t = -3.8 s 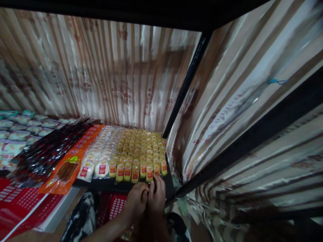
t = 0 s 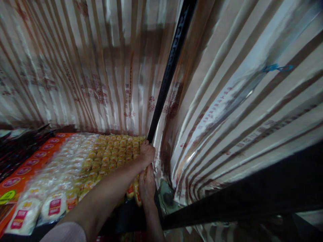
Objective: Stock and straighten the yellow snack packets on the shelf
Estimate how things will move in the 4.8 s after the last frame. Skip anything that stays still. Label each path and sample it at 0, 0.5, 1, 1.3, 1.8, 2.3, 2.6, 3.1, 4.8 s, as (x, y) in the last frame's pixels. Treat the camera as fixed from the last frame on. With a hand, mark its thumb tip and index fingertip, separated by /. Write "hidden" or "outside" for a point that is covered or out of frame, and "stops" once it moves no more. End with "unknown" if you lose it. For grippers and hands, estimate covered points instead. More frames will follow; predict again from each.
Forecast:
yellow snack packet: (106, 200) (106, 200) (106, 200) (106, 200) (106, 203) (104, 203) (109, 207) (134, 170) hidden
right hand: (144, 171)/(146, 161) (147, 169)/(146, 162) (149, 176)/(151, 166) (128, 205)/(128, 194) (107, 218)/(111, 204) (107, 220)/(110, 210) (113, 219)/(116, 209) (147, 183)/(152, 172) (142, 183)/(147, 174)

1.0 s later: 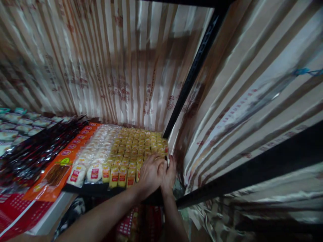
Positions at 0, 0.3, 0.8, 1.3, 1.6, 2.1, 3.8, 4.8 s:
yellow snack packet: (131, 177) (131, 177) (130, 180) (130, 179) (135, 182) (155, 158) hidden hidden
left hand: (160, 166)/(165, 162) (134, 197)/(137, 182) (125, 199)/(127, 183) (128, 187)/(125, 177) (134, 178)/(133, 170) (154, 157)/(152, 150) (172, 152)/(171, 149) (176, 149)/(174, 145)
right hand: (167, 163)/(169, 157) (151, 181)/(149, 174) (133, 189)/(135, 181) (135, 188)/(135, 183) (140, 187)/(140, 183) (165, 170)/(169, 163) (160, 170)/(164, 164) (160, 169)/(164, 163)

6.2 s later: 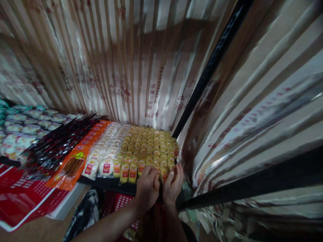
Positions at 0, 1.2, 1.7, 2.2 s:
yellow snack packet: (133, 173) (139, 180) (161, 158) (181, 152)
left hand: (154, 177)/(160, 174) (137, 177)/(136, 167) (158, 158)/(158, 149) (179, 152)/(180, 146)
right hand: (173, 174)/(176, 165) (143, 185)/(143, 175) (167, 170)/(177, 164) (165, 170)/(173, 165)

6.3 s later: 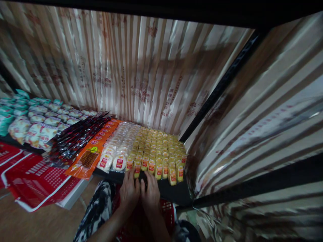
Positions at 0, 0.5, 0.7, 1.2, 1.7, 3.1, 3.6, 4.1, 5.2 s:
yellow snack packet: (137, 171) (141, 173) (144, 179) (165, 168) (187, 161) hidden hidden hidden hidden
left hand: (135, 179)/(135, 169) (137, 177)/(136, 170) (143, 175)/(141, 173) (164, 167)/(162, 161) (187, 161)/(187, 155) (189, 163)/(189, 162) unknown
right hand: (145, 181)/(145, 172) (144, 180)/(143, 174) (149, 183)/(147, 176) (179, 181)/(186, 174) (173, 175)/(180, 170) (178, 174)/(184, 168) (178, 174)/(185, 168) unknown

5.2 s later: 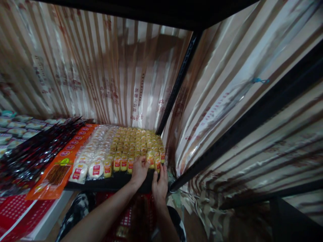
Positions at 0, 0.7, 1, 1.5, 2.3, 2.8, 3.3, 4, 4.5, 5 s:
yellow snack packet: (144, 162) (162, 155) (165, 158) (164, 161) stops
left hand: (147, 162)/(147, 159) (160, 157)/(162, 152) (162, 160)/(165, 157) (162, 158)/(165, 153) (152, 175)/(157, 173) (155, 175)/(158, 172) (156, 174)/(158, 167) (154, 173)/(157, 169) (158, 174)/(159, 167) (162, 176)/(163, 167)
right hand: (156, 173)/(159, 165) (153, 173)/(155, 166) (150, 173)/(155, 165) (149, 173)/(154, 166) (154, 175)/(155, 166) (158, 173)/(157, 167) (158, 176)/(156, 166) (157, 176)/(155, 167) (157, 177)/(154, 167) (154, 178)/(150, 169)

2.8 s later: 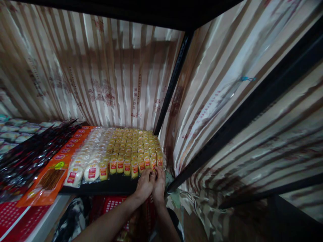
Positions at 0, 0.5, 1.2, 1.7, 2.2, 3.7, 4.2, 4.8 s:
left hand: (152, 176)/(155, 172) (153, 175)/(156, 168) (151, 174)/(154, 170) (155, 175)/(157, 168) (160, 177)/(161, 168) (128, 202)/(130, 202) unknown
right hand: (156, 174)/(155, 167) (156, 177)/(153, 167) (155, 177)/(152, 168) (154, 178)/(152, 168) (152, 179)/(148, 170) (128, 202)/(127, 200) unknown

